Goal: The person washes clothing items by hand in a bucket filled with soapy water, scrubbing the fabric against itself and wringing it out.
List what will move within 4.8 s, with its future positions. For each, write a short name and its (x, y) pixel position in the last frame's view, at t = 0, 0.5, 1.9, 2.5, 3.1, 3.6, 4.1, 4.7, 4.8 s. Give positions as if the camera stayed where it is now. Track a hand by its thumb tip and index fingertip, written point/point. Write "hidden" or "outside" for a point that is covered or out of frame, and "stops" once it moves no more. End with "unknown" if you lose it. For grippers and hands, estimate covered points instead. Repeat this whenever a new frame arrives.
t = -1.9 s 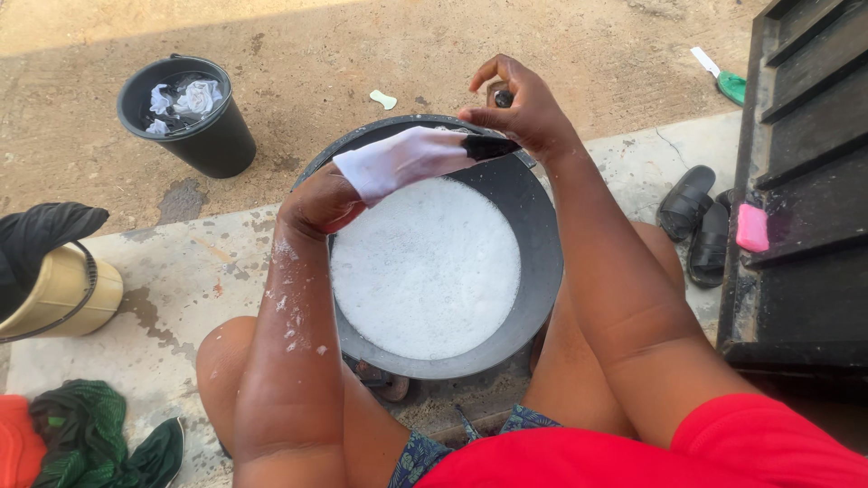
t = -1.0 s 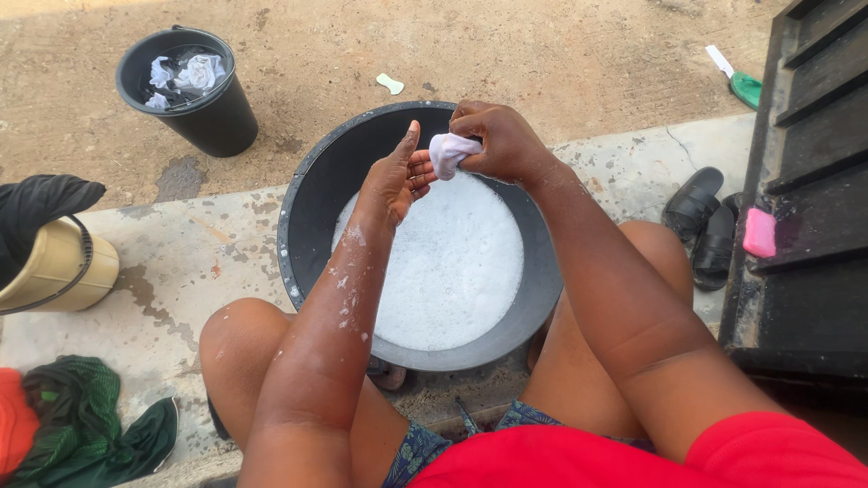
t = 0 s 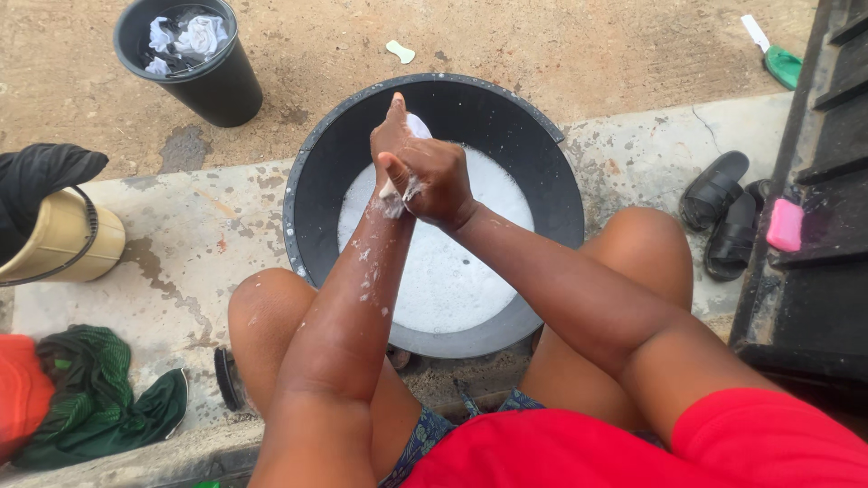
white sock with black heel and toe: (415, 131) (427, 143) (410, 112) (410, 133) (433, 143) (426, 137) (424, 154) stops
left hand: (395, 98)/(411, 118) (397, 102)/(409, 119) (357, 81)/(351, 77) (401, 100)/(412, 120) (403, 93)/(422, 114) (402, 74)/(417, 106) (414, 101)/(432, 124) (426, 103)/(441, 128) (428, 98)/(440, 119)
right hand: (400, 134)/(421, 164) (407, 113)/(422, 147) (468, 111)/(447, 103) (418, 113)/(418, 148) (436, 93)/(447, 115) (446, 121)/(441, 107) (422, 105)/(434, 149) (424, 101)/(432, 140) (417, 113)/(432, 145)

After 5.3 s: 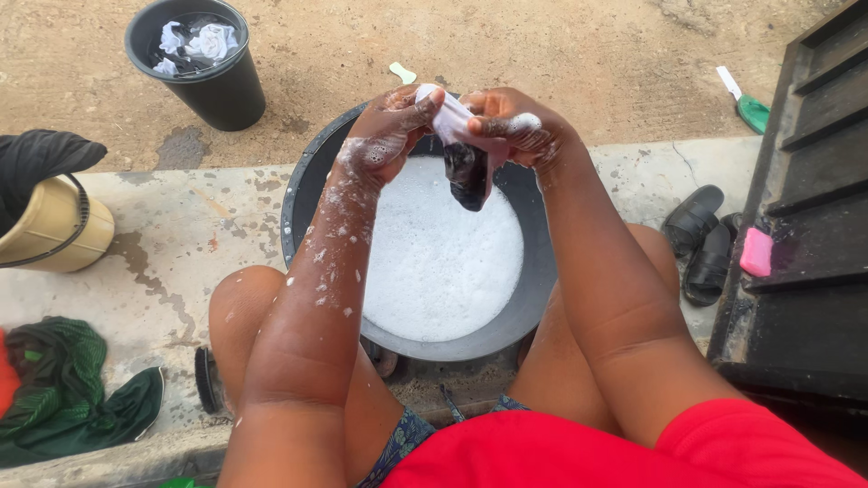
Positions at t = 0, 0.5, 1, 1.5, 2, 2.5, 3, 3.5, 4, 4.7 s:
white sock with black heel and toe: (464, 146) (422, 138) (456, 164) (430, 148) (432, 129) (432, 137) (389, 122) (413, 118) stops
left hand: (436, 94)/(445, 103) (433, 101)/(449, 124) (432, 94)/(452, 111) (387, 67)/(402, 88) (405, 89)/(426, 107) (408, 91)/(422, 103) (381, 84)/(393, 99) (393, 103)/(406, 115) (401, 99)/(416, 111) (399, 99)/(410, 110)
right hand: (476, 113)/(462, 118) (423, 120)/(434, 154) (439, 101)/(452, 133) (429, 164)/(418, 160) (411, 120)/(422, 134) (404, 123)/(421, 138) (390, 131)/(403, 146) (408, 131)/(418, 153) (408, 130)/(418, 158) (404, 128)/(408, 153)

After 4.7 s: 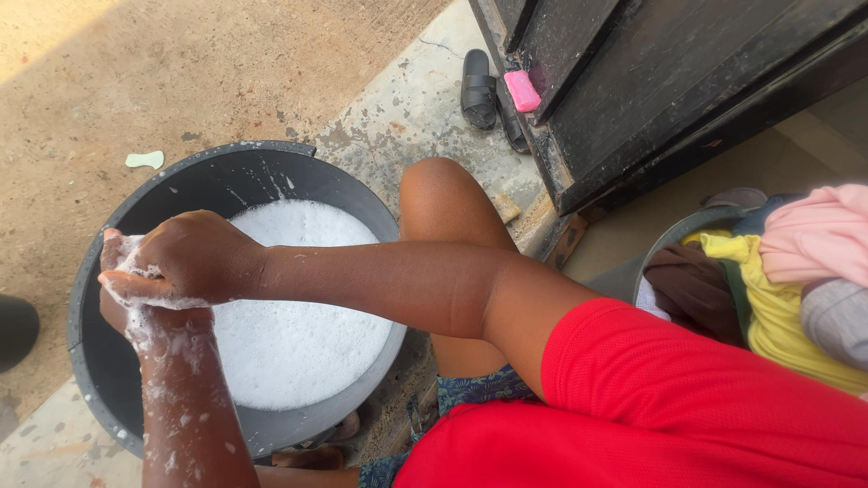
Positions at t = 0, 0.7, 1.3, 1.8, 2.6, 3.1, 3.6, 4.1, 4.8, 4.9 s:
white sock with black heel and toe: (130, 255) (147, 248) (132, 252) (131, 253) (120, 240) (125, 238) (189, 243) (227, 288) (234, 246) (235, 241)
left hand: (102, 245)/(131, 240) (124, 231)/(151, 221) (104, 246)/(132, 230) (106, 243)/(142, 225) (79, 250)/(130, 224) (70, 253)/(130, 224) (136, 229)/(158, 225) (174, 237)/(184, 242) (328, 316)/(326, 317) (329, 310)/(327, 312)
right hand: (112, 285)/(160, 288) (126, 281)/(180, 280) (101, 289)/(154, 288) (120, 287)/(166, 283) (114, 268)/(106, 255) (97, 264)/(135, 253) (149, 254)/(169, 256) (324, 200)/(321, 215) (352, 246)/(353, 245) (344, 272)/(342, 270)

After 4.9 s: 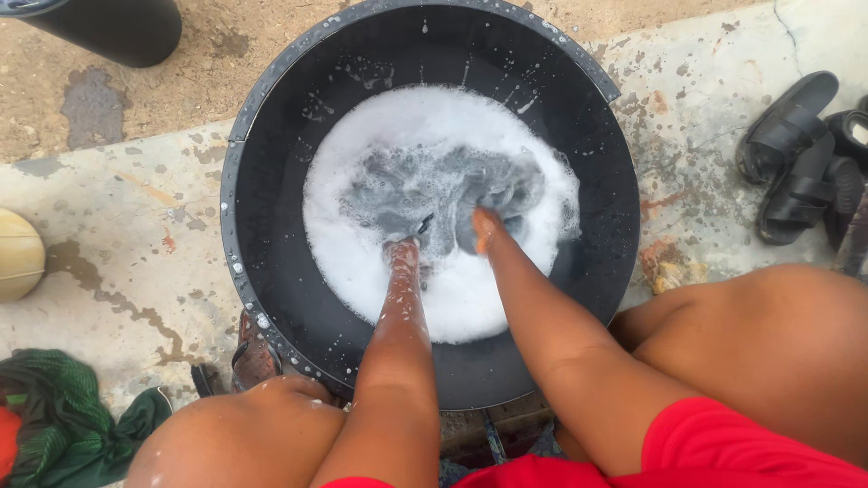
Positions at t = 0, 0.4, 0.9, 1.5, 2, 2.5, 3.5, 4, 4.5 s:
white sock with black heel and toe: (425, 171) (433, 138) (439, 160) (404, 150) (406, 169) (470, 169) (405, 197) (440, 166) (463, 131)
left hand: (418, 235)/(414, 235) (425, 92)/(430, 103) (359, 98)/(404, 124) (373, 91)/(404, 108) (360, 86)/(403, 115) (429, 103)/(440, 102) (331, 84)/(397, 141) (372, 84)/(423, 137) (411, 72)/(450, 136)
right hand: (462, 214)/(460, 209) (451, 199)/(433, 169) (409, 236)/(424, 227) (408, 182)/(415, 192) (408, 189)/(435, 195) (456, 151)/(440, 121) (368, 226)/(425, 247) (402, 160)/(433, 184) (473, 53)/(479, 119)

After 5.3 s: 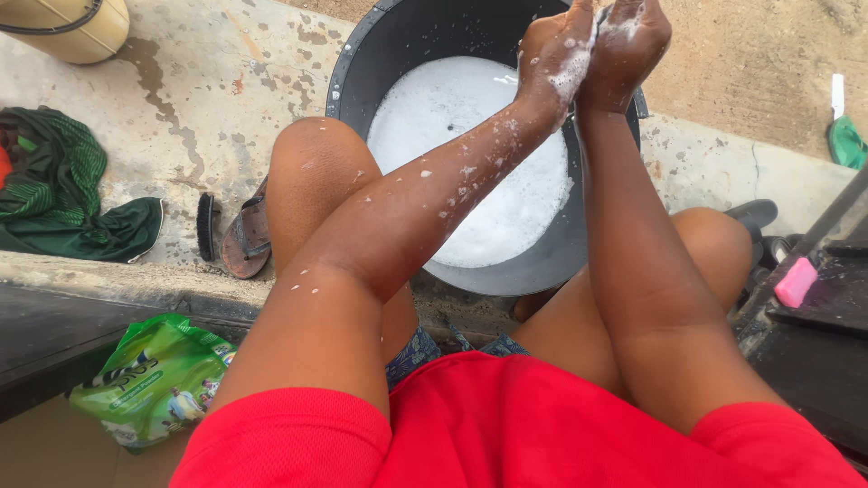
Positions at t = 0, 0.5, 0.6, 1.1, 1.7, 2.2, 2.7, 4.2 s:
white sock with black heel and toe: (594, 34) (601, 33) (566, 48) (580, 51) (549, 73) (574, 52) (577, 65) (566, 91)
left hand: (570, 0)/(572, 49) (585, 2)/(591, 43) (576, 0)/(580, 40) (572, 12)/(574, 44) (565, 7)/(563, 44) outside/(570, 6) outside/(578, 2) (552, 22)/(562, 47)
right hand: outside/(593, 43) outside/(602, 45) outside/(600, 46) (584, 13)/(571, 52) (600, 8)/(583, 44) (633, 5)/(633, 17) (590, 58)/(586, 26) (598, 24)/(592, 73)

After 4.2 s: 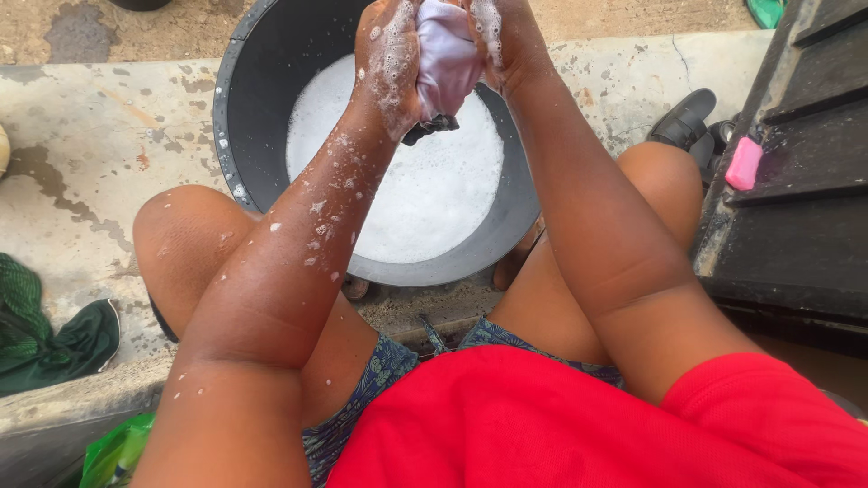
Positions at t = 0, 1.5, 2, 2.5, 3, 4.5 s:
white sock with black heel and toe: (445, 62) (418, 75) (434, 90) (423, 110) (421, 100) outside
left hand: outside/(428, 17) outside/(413, 30) (410, 3)/(426, 27) outside/(415, 18) outside/(410, 14) outside
right hand: outside/(461, 37) (402, 7)/(413, 55) (420, 11)/(430, 67) (388, 9)/(415, 56) (393, 8)/(410, 56) (463, 9)/(439, 13)

